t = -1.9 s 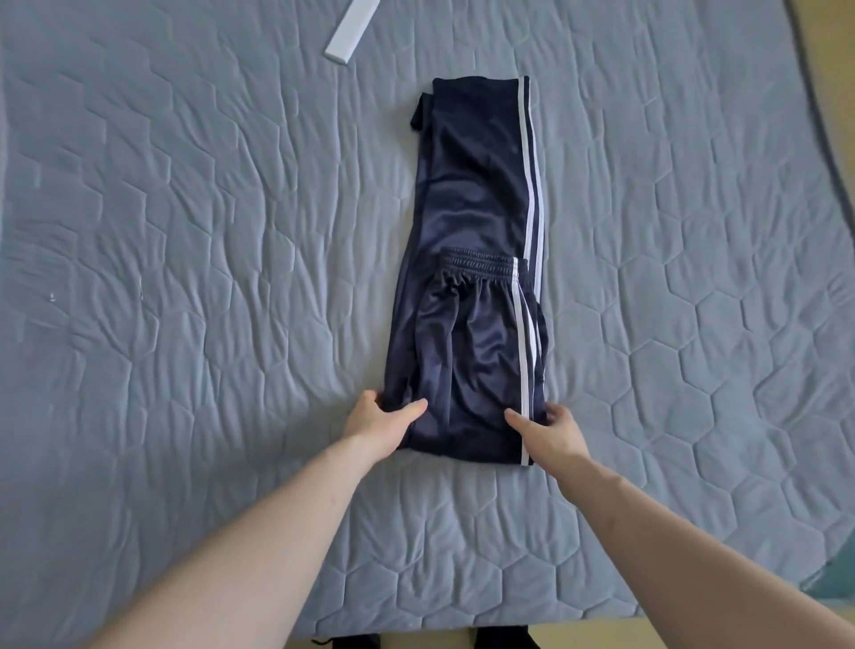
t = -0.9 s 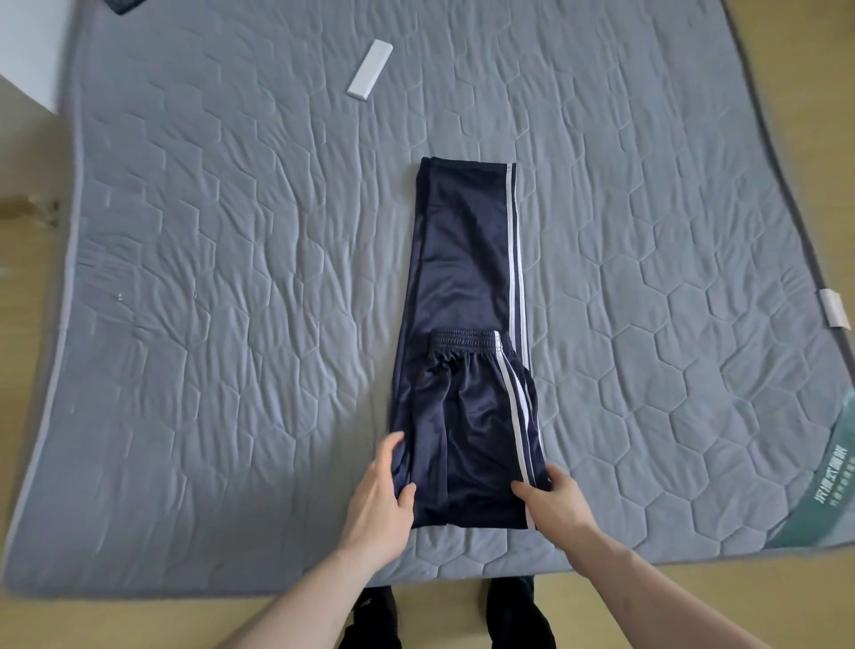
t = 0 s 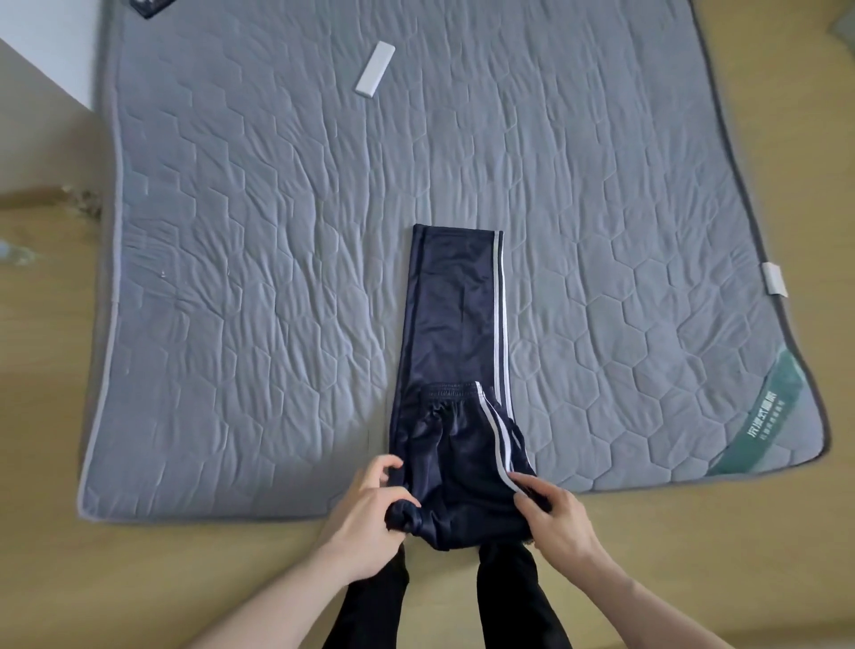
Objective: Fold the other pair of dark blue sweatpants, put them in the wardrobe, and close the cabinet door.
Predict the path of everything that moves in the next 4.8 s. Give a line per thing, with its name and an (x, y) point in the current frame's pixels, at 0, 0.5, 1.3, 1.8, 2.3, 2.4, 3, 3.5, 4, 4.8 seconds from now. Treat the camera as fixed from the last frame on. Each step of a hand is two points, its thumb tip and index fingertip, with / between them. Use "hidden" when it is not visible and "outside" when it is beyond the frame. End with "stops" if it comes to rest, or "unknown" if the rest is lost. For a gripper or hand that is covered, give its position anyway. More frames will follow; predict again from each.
navy sweatpants with white stripes: (457, 395) (463, 320) (458, 297) (475, 349) (492, 372) (488, 372) (498, 385) (525, 392) (626, 490) hidden
left hand: (407, 528)/(416, 513) (421, 325)/(408, 335) (425, 329)/(401, 332) (498, 419)/(491, 420) (456, 332)/(416, 305) (461, 332)/(416, 311) (459, 359)/(447, 356) (460, 373)/(437, 310) (451, 502)/(483, 423) unknown
right hand: (518, 494)/(505, 472) (528, 311)/(518, 329) (486, 338)/(514, 339) (536, 371)/(541, 372) (522, 376)/(554, 381) (524, 378)/(553, 380) (535, 377)/(565, 365) (582, 384)/(592, 355) (753, 417)/(758, 348) unknown

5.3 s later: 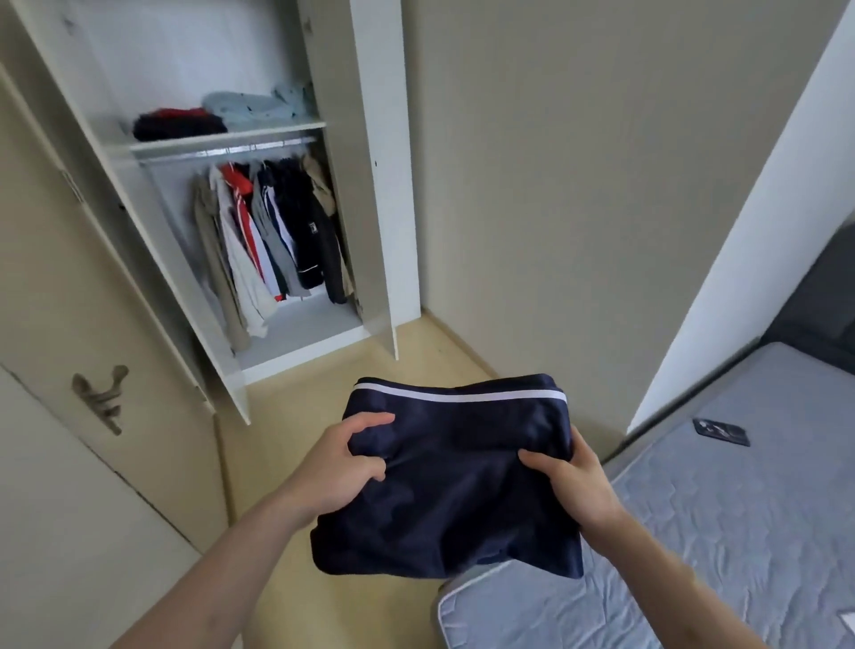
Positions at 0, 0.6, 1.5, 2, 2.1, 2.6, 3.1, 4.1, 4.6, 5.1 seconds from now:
navy sweatpants with white stripes: (452, 476) (336, 304) (247, 192) (261, 156) (259, 151) (250, 127) (252, 112) (256, 115) stops
left hand: (379, 474)/(396, 417) (280, 303)/(286, 268) (204, 182)/(210, 160) (227, 149)/(230, 129) (227, 145)/(229, 126) (220, 119)/(222, 104) (223, 105)/(227, 91) (243, 116)/(233, 102) (251, 114)/(243, 116) (198, 120)/(183, 115)
right hand: (523, 456)/(529, 421) (388, 278)/(389, 258) (285, 176)/(289, 162) (290, 142)/(292, 128) (287, 138)/(289, 124) (274, 118)/(275, 109) (274, 104)/(274, 96) (264, 106)/(266, 93) (261, 114)/(264, 112) (261, 114)/(262, 112)

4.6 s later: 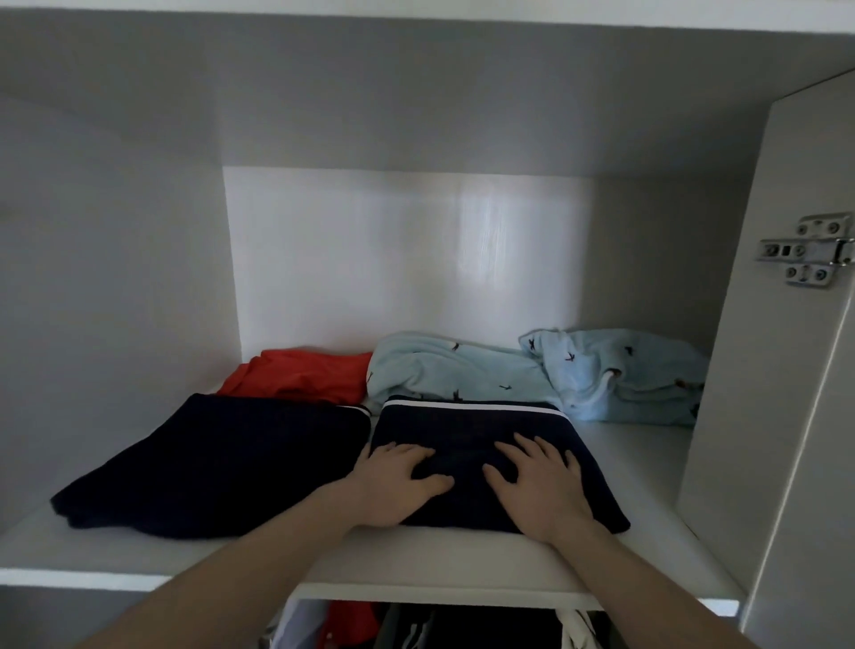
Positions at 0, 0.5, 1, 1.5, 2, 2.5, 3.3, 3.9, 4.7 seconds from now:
navy sweatpants with white stripes: (481, 464) (468, 464) (457, 466) (467, 470) (466, 470) (477, 475) (451, 472) (486, 466) (467, 471)
left hand: (452, 474)/(432, 444) (302, 447)/(284, 416) (393, 452)/(385, 425) (388, 455)/(385, 433) (390, 454)/(388, 433) (393, 452)/(390, 431) (390, 454)/(388, 437) (389, 458)/(387, 446) (286, 555)/(291, 486)
right hand: (487, 459)/(496, 436) (483, 462)/(491, 436) (478, 441)/(486, 428) (557, 388)/(583, 357) (563, 362)/(584, 349) (556, 380)/(590, 367) (399, 389)/(417, 362) (426, 465)/(433, 441) (392, 502)/(407, 480)

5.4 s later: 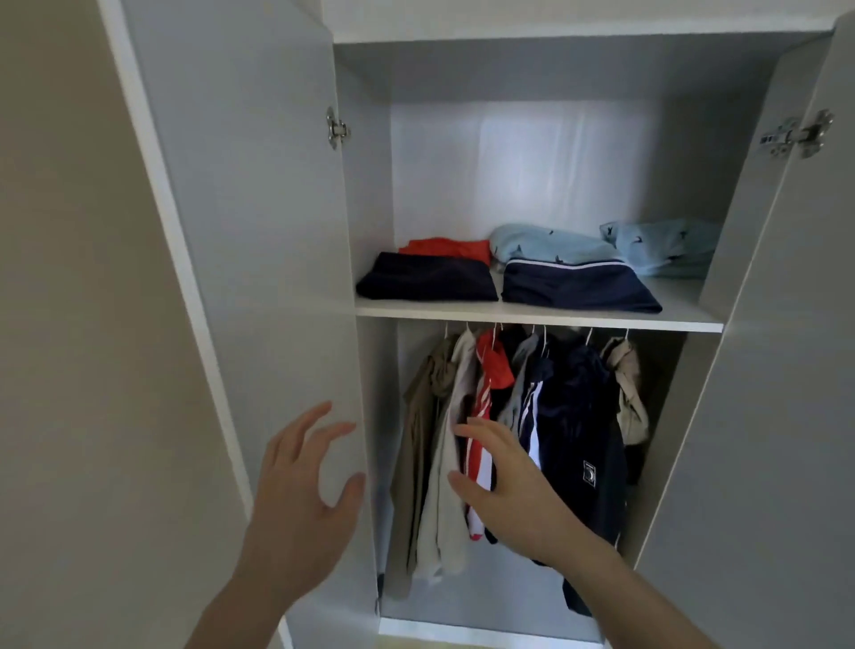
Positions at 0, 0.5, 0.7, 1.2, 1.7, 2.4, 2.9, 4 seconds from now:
white wardrobe door: (267, 308) (271, 342) (278, 335) (373, 320) (445, 278) (451, 255) (449, 251) (444, 245)
white wardrobe door: (768, 388) (768, 388) (768, 388) (768, 388) (768, 388) (768, 388) (768, 388) outside
left hand: (358, 476)/(355, 425) (262, 436)/(202, 386) (281, 430)/(232, 382) (414, 422)/(383, 351) (522, 349)/(500, 284) (543, 311)/(529, 259) (538, 309)/(528, 253) (611, 380)/(627, 311)
right hand: (451, 469)/(451, 423) (493, 523)/(495, 465) (529, 527)/(531, 467) (569, 485)/(574, 432) (653, 400)/(653, 357) (730, 354)/(718, 322) (736, 357)/(724, 326) outside

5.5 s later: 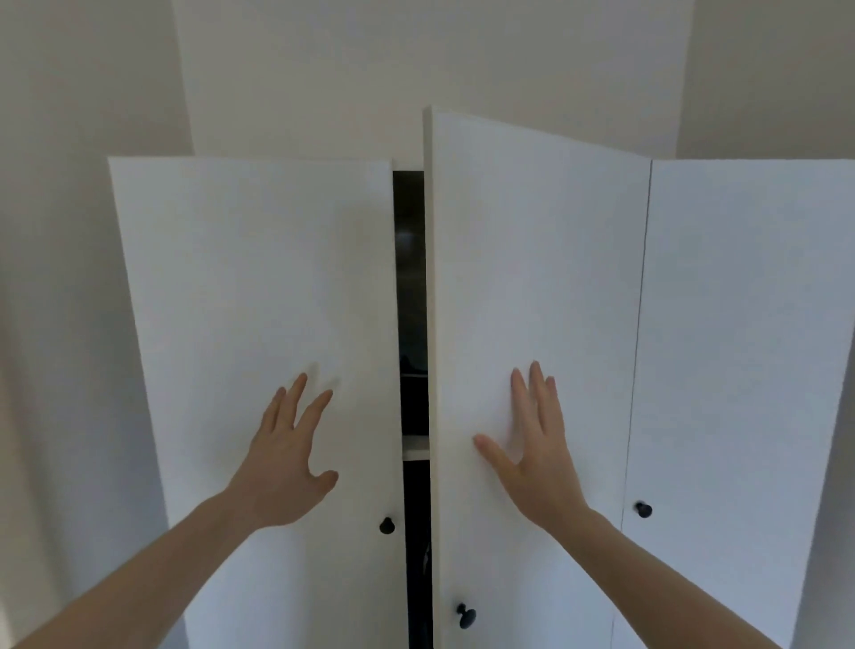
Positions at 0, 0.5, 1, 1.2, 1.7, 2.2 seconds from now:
white wardrobe door: (532, 388) (527, 356) (530, 348) (530, 347) (530, 356) (530, 356)
left hand: (338, 469)/(324, 384) (360, 437)/(311, 359) (358, 440)/(307, 367) (357, 438)/(307, 367) (357, 436)/(309, 367) (340, 451)/(311, 374)
right hand: (481, 431)/(522, 370) (464, 425)/(496, 370) (459, 426)/(484, 370) (460, 427)/(482, 372) (462, 426)/(482, 373) (456, 430)/(480, 375)

